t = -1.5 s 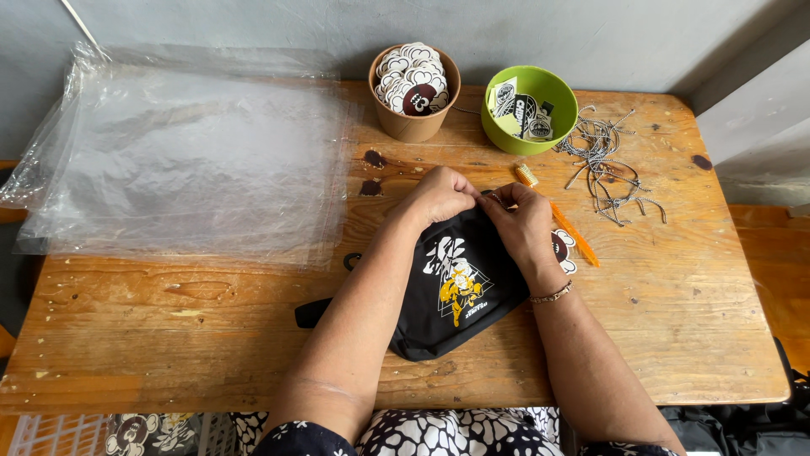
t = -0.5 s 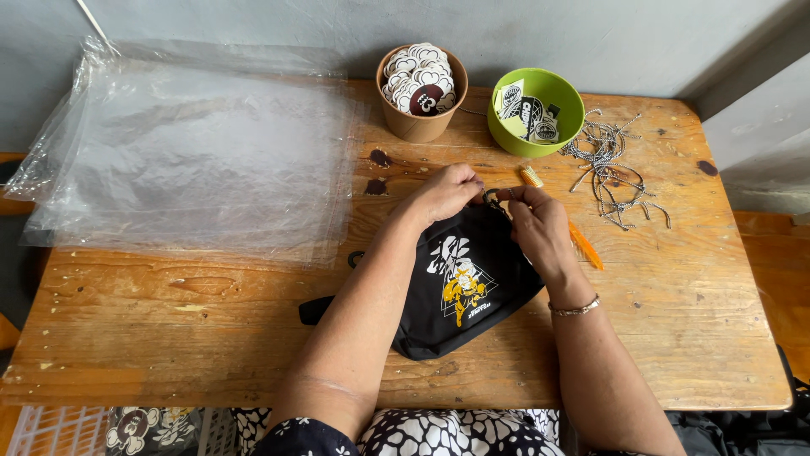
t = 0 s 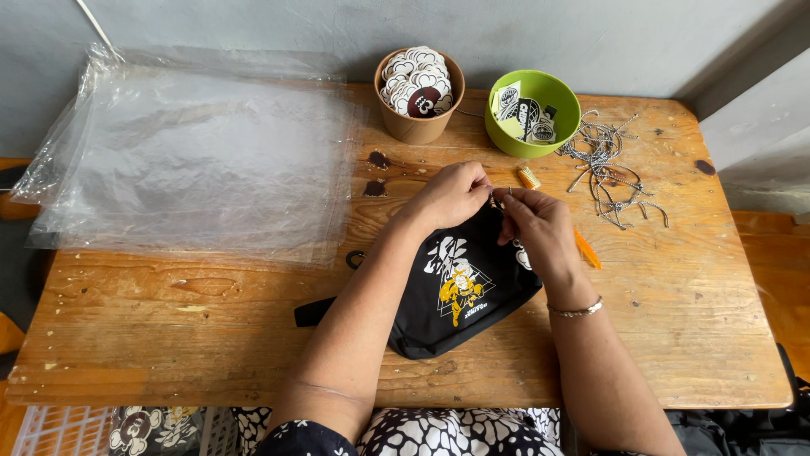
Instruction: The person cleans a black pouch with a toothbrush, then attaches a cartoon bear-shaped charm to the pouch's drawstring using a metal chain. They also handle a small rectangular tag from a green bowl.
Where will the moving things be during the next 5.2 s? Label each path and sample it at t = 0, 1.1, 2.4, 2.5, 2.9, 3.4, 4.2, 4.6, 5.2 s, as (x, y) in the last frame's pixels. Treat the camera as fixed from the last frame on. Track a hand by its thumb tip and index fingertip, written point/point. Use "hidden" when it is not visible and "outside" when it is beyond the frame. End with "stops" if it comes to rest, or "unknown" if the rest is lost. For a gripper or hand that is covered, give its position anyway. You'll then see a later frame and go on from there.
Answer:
bear-shaped cartoon charm with chain: (524, 256) (522, 258) (522, 253) (522, 252) (526, 244) (523, 243) (532, 244) (536, 244) (532, 250)
left hand: (489, 190)/(484, 194) (485, 206)/(496, 196) (493, 198)/(493, 188) (493, 196)/(494, 187) (494, 202)/(498, 186) (491, 204)/(503, 193) (499, 200)/(497, 183) (507, 208)/(510, 189) (506, 208)/(503, 201)
right hand: (505, 198)/(493, 198) (494, 197)/(493, 220) (503, 196)/(491, 199) (503, 195)/(492, 195) (502, 200)/(500, 192) (496, 212)/(497, 197) (497, 206)/(513, 204) (514, 208)/(521, 224) (516, 198)/(507, 190)

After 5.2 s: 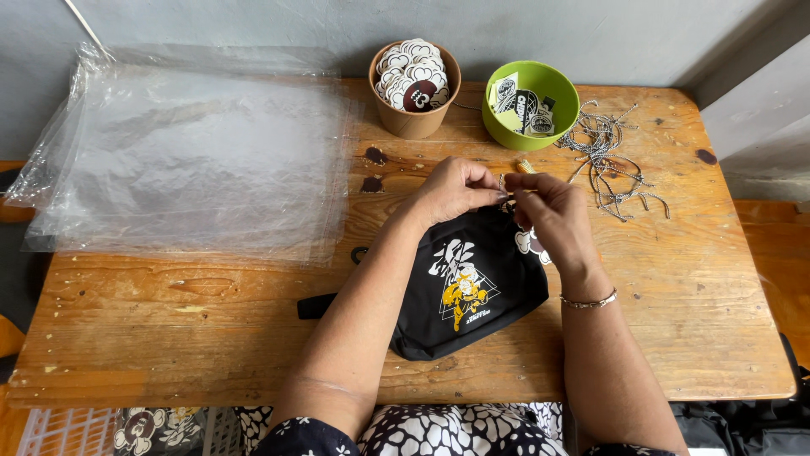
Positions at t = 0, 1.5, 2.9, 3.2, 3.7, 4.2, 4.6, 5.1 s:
bear-shaped cartoon charm with chain: (533, 243) (516, 230) (524, 236) (523, 235) (524, 236) (529, 236) (522, 235) (514, 234)
left hand: (507, 201)/(503, 193) (501, 170)/(495, 179) (523, 181)/(505, 182) (505, 194)/(502, 191) (499, 196)/(500, 190) (500, 200)/(510, 190) (505, 192)/(511, 190) (508, 187)/(507, 190)
right hand: (516, 191)/(506, 182) (503, 193)/(512, 194) (498, 199)/(503, 202) (501, 194)/(504, 198) (505, 191)/(506, 197) (502, 204)/(510, 197) (519, 192)/(509, 187) (515, 190)/(511, 187)

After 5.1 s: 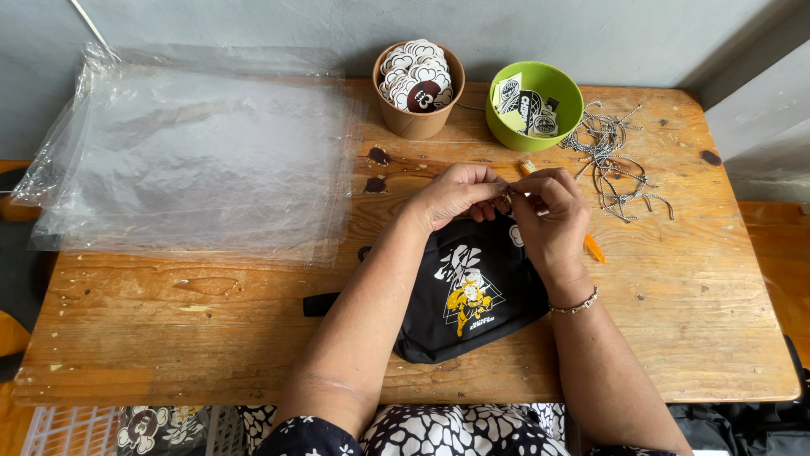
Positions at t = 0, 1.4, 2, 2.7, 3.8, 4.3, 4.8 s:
black printed pouch: (467, 286) (466, 285) (461, 278) (462, 258) (463, 266) (470, 264) (470, 266)
bear-shaped cartoon charm with chain: (518, 234) (534, 223) (555, 272) (546, 289) (485, 380) stops
left hand: (511, 188)/(510, 191) (508, 233)/(516, 206) (482, 279)/(477, 209) (501, 276)/(460, 218) (516, 314)/(491, 243) (466, 249)/(448, 224) (483, 248)/(443, 207)
right hand: (518, 191)/(515, 188) (525, 220)/(527, 190) (547, 234)/(537, 220) (534, 247)/(547, 247) (496, 230)/(494, 211) (509, 234)/(514, 227) (499, 235)/(514, 241)

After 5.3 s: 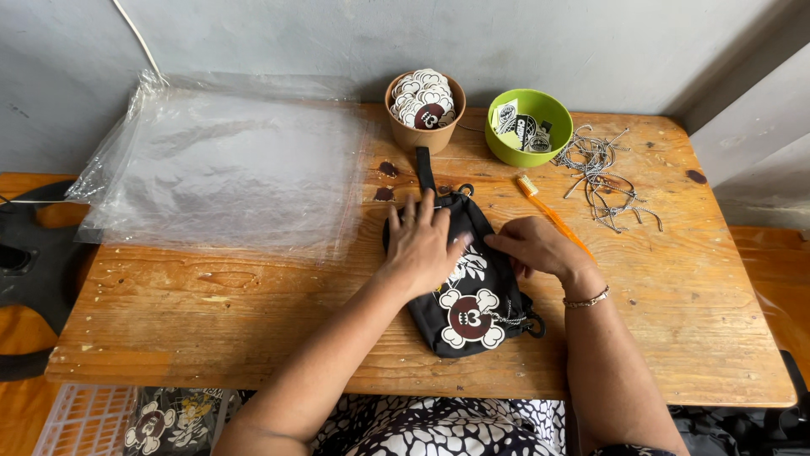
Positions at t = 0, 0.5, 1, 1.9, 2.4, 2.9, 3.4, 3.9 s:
black printed pouch: (462, 275) (461, 281) (465, 284) (469, 301) (473, 300) (471, 294) (465, 290) (461, 281)
left hand: (468, 234)/(447, 213) (447, 205)/(435, 206) (456, 192)/(450, 197) (469, 209)/(452, 204) (461, 223)/(459, 210) (464, 197)/(474, 218) (468, 218)/(456, 218) (472, 207)/(453, 214)
right hand: (489, 241)/(501, 256) (482, 228)/(493, 236) (460, 216)/(468, 207) (474, 237)/(478, 208) (467, 238)/(469, 215) (471, 229)/(478, 203) (468, 224)/(475, 201) (448, 241)/(459, 215)

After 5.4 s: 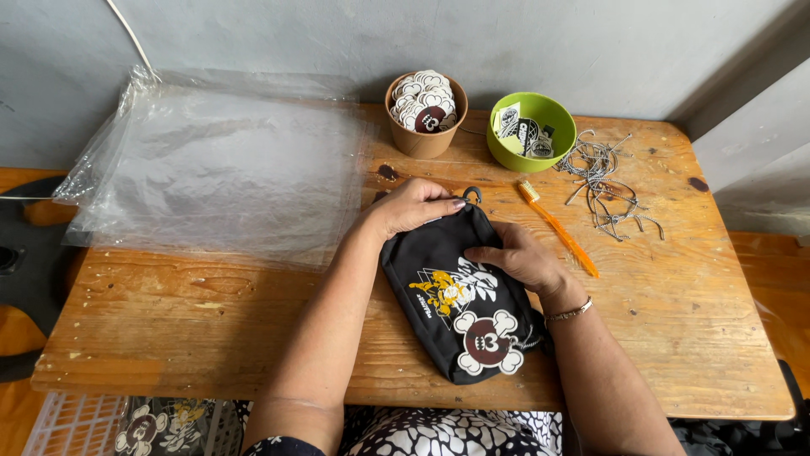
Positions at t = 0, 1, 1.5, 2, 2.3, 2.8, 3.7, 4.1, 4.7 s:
black printed pouch: (457, 290) (457, 284) (451, 286) (451, 284) (459, 281) (460, 281) (458, 272) (444, 279) (444, 280)
left hand: (463, 208)/(457, 213) (473, 208)/(470, 182) (464, 206)/(462, 192) (486, 252)/(459, 216) (486, 243)/(461, 214) (452, 246)/(443, 215) (454, 235)/(426, 211) (477, 224)/(469, 220) (523, 168)/(520, 171)
right hand: (460, 258)/(463, 245) (461, 257)/(490, 221) (452, 259)/(456, 224) (464, 264)/(469, 221) (468, 265)/(471, 217) (468, 241)/(469, 202) (486, 249)/(497, 217) (522, 231)/(517, 212) (545, 149)/(534, 141)

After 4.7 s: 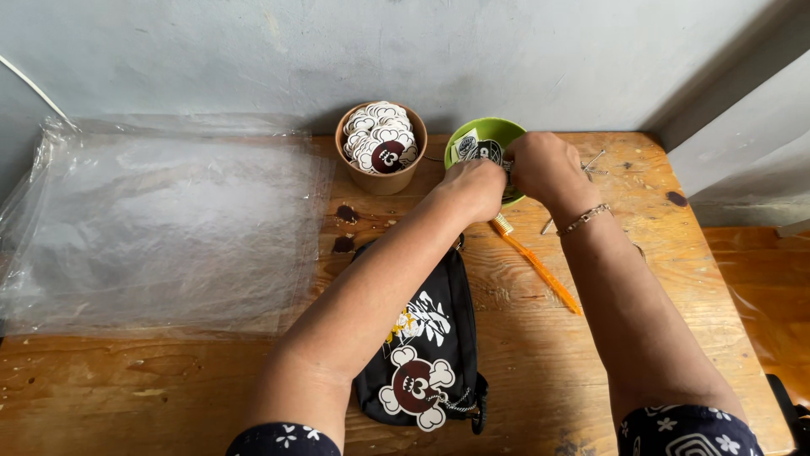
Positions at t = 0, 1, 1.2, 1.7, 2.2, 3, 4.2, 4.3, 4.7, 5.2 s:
small black rectangular tag: hidden hidden hidden (483, 150) (486, 154) (476, 134) (373, 275) (374, 281) (374, 300) (378, 299)
left hand: (493, 198)/(491, 199) (461, 164)/(466, 155) (462, 171)/(466, 163) (469, 151)/(467, 126) (468, 149)/(472, 154) (459, 120)/(460, 124) (366, 262)/(360, 251) (369, 261)/(362, 250) (372, 265)/(362, 250) (375, 269)/(363, 251)
right hand: (516, 172)/(504, 163) (478, 155)/(479, 153) (482, 153)/(481, 145) (496, 146)/(491, 144) (493, 161)/(488, 152) (486, 161)/(479, 155) (370, 295)/(376, 269) (369, 296)/(374, 270) (378, 312)/(382, 289) (389, 300)/(386, 280)

